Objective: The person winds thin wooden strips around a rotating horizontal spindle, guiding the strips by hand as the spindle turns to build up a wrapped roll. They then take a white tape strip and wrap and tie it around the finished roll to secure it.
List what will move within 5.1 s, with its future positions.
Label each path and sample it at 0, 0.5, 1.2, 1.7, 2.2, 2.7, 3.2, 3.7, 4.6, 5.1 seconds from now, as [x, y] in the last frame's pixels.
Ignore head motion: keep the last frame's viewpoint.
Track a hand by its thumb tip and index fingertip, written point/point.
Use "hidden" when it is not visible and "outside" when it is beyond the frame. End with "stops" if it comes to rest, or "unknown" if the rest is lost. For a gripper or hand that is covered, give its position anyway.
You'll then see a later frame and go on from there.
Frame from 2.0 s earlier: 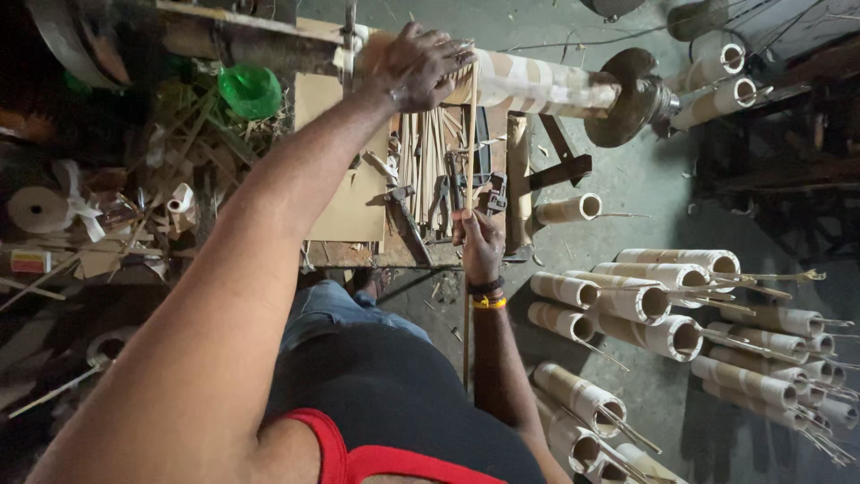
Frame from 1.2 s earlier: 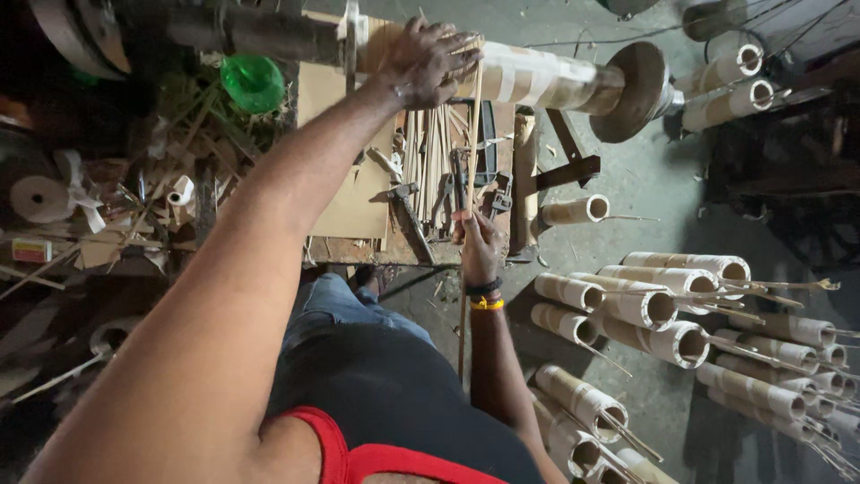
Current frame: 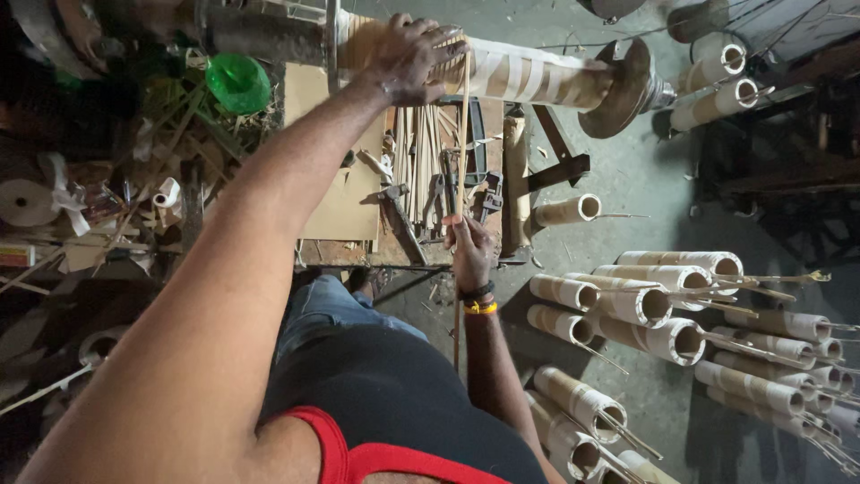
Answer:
left hand: [442, 86]/[467, 45] [441, 86]/[463, 47] [445, 97]/[463, 52] [444, 96]/[468, 50] [447, 101]/[466, 49] [441, 99]/[464, 58] [448, 107]/[470, 54] [448, 101]/[471, 52] [451, 108]/[472, 62] [456, 105]/[474, 56]

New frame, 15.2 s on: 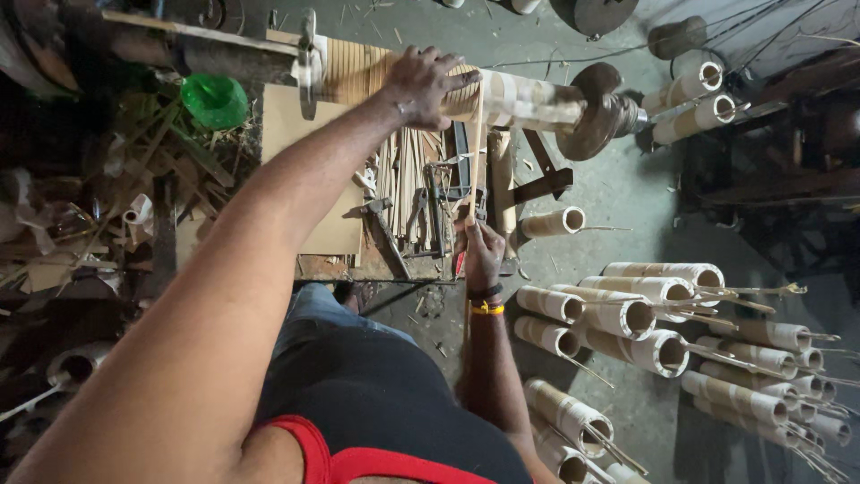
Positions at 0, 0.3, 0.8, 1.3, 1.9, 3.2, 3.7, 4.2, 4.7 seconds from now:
long thin wooden strip: [474, 175] [476, 172] [474, 173] [473, 172] [478, 170] [428, 200] [432, 191] [438, 192] [441, 194]
spindle with strip-wrapped roll: [453, 91] [453, 89] [452, 90] [451, 94] [451, 90] [426, 83] [423, 72] [428, 77] [429, 87]
left hand: [446, 126]/[475, 76] [450, 123]/[478, 74] [446, 123]/[473, 75] [448, 126]/[472, 80] [451, 125]/[479, 77] [399, 110]/[438, 65] [403, 105]/[438, 54] [410, 106]/[444, 58] [410, 115]/[446, 69]
right hand: [472, 219]/[458, 228] [474, 216]/[460, 227] [471, 217]/[458, 226] [472, 217]/[458, 228] [476, 213]/[461, 225] [427, 230]/[414, 237] [431, 221]/[417, 231] [436, 225]/[421, 236] [438, 225]/[423, 235]

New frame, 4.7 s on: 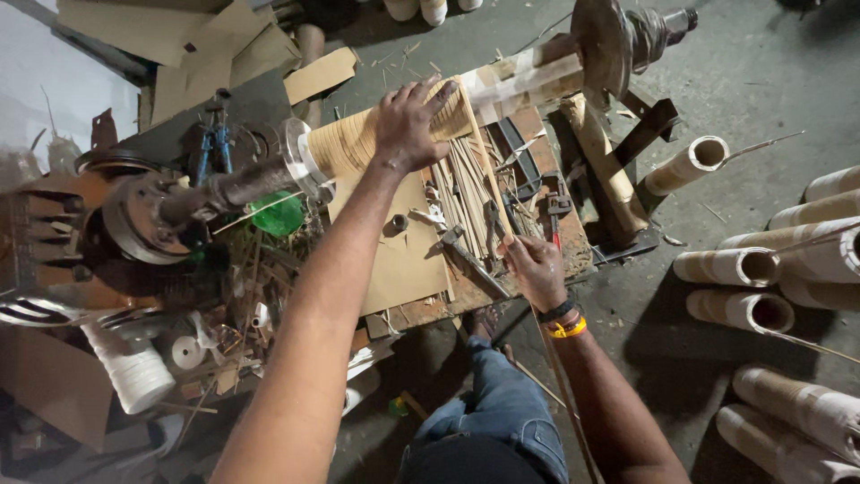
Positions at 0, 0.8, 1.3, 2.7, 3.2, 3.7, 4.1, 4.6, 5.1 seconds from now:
long thin wooden strip: [500, 204] [501, 197] [505, 193] [509, 194] [512, 196] [515, 199] [515, 198] [520, 201] [530, 221]
left hand: [441, 143]/[454, 84] [440, 134]/[455, 71] [441, 135]/[454, 77] [449, 132]/[462, 71] [447, 136]/[466, 78] [448, 138]/[465, 78] [449, 132]/[463, 69] [452, 129]/[468, 65] [461, 133]/[479, 68]
right hand: [509, 237]/[499, 253] [514, 236]/[504, 253] [512, 238]/[503, 253] [517, 229]/[508, 245] [520, 233]/[510, 247] [520, 230]/[512, 246] [519, 226]/[510, 240] [519, 221]/[510, 238] [528, 229]/[518, 245]

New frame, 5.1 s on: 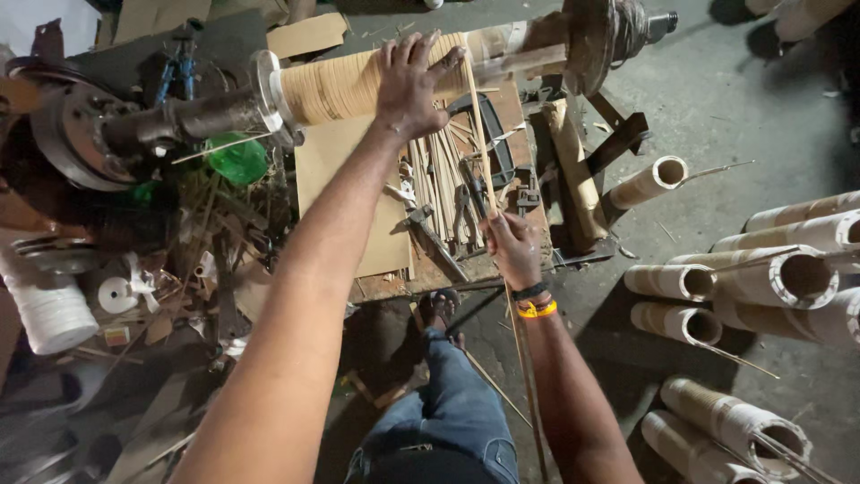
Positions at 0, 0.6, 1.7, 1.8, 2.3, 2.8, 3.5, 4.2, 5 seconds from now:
long thin wooden strip: [489, 186] [493, 196] [480, 182] [469, 179] [483, 181] [484, 172] stops
spindle with strip-wrapped roll: [425, 70] [426, 67] [431, 61] [427, 61] [438, 69] [443, 74] [451, 73] [454, 77] [454, 83]
left hand: [440, 108]/[466, 42] [446, 108]/[477, 36] [458, 91]/[482, 15] [454, 87]/[480, 11] [466, 97]/[487, 29] [341, 103]/[336, 101] [321, 94]/[315, 87] [323, 103]/[317, 94] [324, 116]/[324, 104]
right hand: [492, 213]/[481, 228] [502, 220]/[489, 236] [514, 224]/[501, 237] [511, 223]/[498, 237] [521, 234]/[505, 238] [569, 226]/[555, 220] outside outside outside

